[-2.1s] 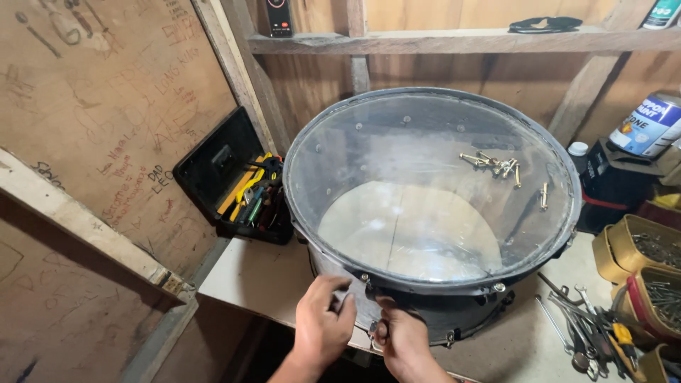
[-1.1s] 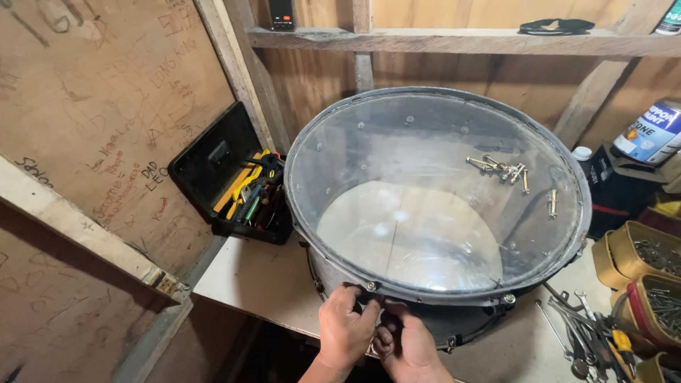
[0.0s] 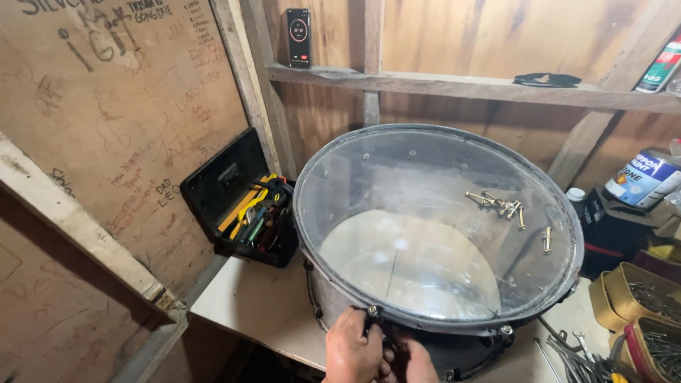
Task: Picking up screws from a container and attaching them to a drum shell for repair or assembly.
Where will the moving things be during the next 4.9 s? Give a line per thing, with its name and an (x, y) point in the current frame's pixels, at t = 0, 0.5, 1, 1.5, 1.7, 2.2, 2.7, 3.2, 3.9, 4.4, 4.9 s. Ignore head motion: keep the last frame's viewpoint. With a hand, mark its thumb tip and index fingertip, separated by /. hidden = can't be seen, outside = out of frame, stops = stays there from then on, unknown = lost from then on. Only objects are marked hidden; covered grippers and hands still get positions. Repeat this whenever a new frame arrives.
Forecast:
right hand: (398, 330)/(386, 336) (398, 330)/(386, 338) (397, 331)/(390, 343) (401, 332)/(386, 334) (401, 333)/(388, 337) (401, 332)/(391, 340) (399, 334)/(392, 347) (403, 334)/(393, 340) (400, 339)/(394, 351) (400, 343)/(391, 361) (404, 345)/(384, 339)

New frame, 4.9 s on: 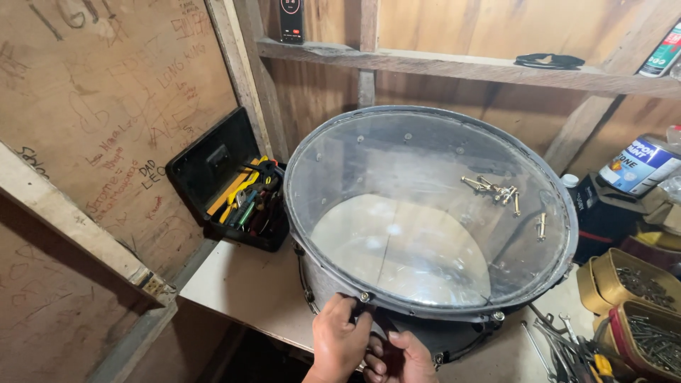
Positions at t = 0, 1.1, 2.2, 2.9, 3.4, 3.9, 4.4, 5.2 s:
right hand: (395, 333)/(375, 326) (393, 336)/(367, 330) (402, 317)/(387, 328) (395, 293)/(387, 332) (394, 294)/(389, 333) (398, 293)/(388, 328) (398, 293)/(392, 332) (397, 293)/(393, 330)

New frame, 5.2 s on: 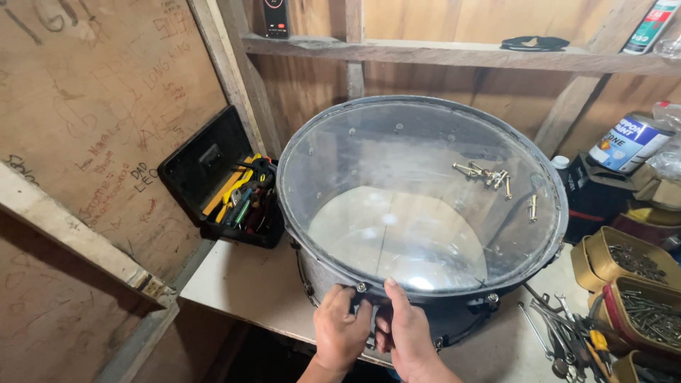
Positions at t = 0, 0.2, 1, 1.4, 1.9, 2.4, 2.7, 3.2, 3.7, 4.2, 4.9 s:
drum with clear head: (421, 207) (421, 207) (421, 207) (421, 207) (421, 207) (421, 207) (421, 207) (421, 207) (424, 220) (407, 229) (417, 218)
silver tension screw: (361, 288) (361, 290) (359, 294) (362, 296) (365, 295) (372, 301) (371, 296) (512, 309) stops
left hand: (365, 301)/(358, 294) (364, 300)/(357, 293) (363, 301)/(356, 296) (362, 304)/(355, 296) (359, 303)/(349, 296) (359, 308)/(351, 301) (360, 308)/(353, 299) (318, 276)/(307, 265) (306, 262)/(299, 256) (353, 335)/(351, 318) unknown
right hand: (391, 282)/(388, 320) (391, 282)/(387, 320) (389, 284)/(389, 325) (390, 286)/(388, 327) (386, 295)/(375, 327) (384, 291)/(381, 334) (384, 290)/(382, 331) unknown

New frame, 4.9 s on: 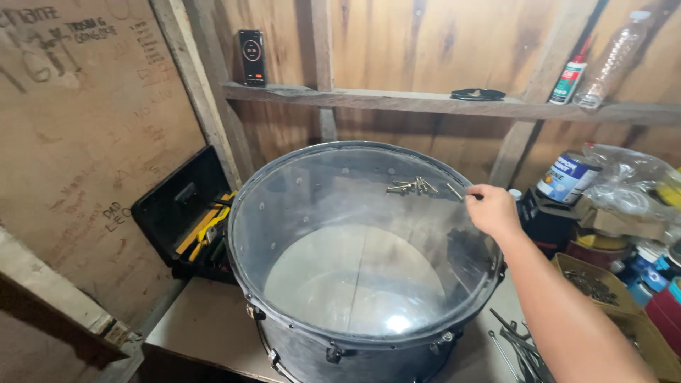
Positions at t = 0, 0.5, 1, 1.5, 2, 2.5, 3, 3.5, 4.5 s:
silver tension screw: (454, 191) (454, 191) (416, 241) (356, 290) (361, 286) (357, 286) (345, 287) (310, 335) (328, 337)
right hand: (469, 195)/(469, 190) (465, 201)/(462, 193) (428, 249)/(417, 241) (373, 290)/(362, 280) (378, 275)/(375, 283) (378, 285)/(370, 276) (376, 288)/(371, 279) (400, 363)/(403, 349) (347, 366)/(344, 366)

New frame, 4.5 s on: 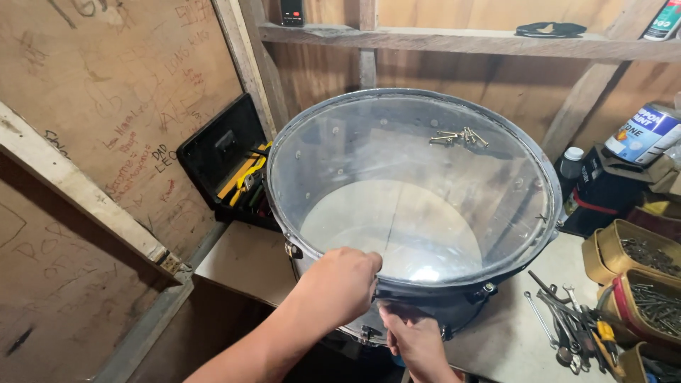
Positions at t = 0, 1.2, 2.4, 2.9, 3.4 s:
left hand: (369, 279)/(367, 278) (372, 316)/(358, 320) (358, 325)/(348, 317) (374, 320)/(356, 320) (362, 321)/(346, 316)
right hand: (384, 312)/(381, 312) (397, 323)/(392, 316) (388, 316)/(388, 327) (403, 319)/(402, 326) (428, 340)/(428, 345)

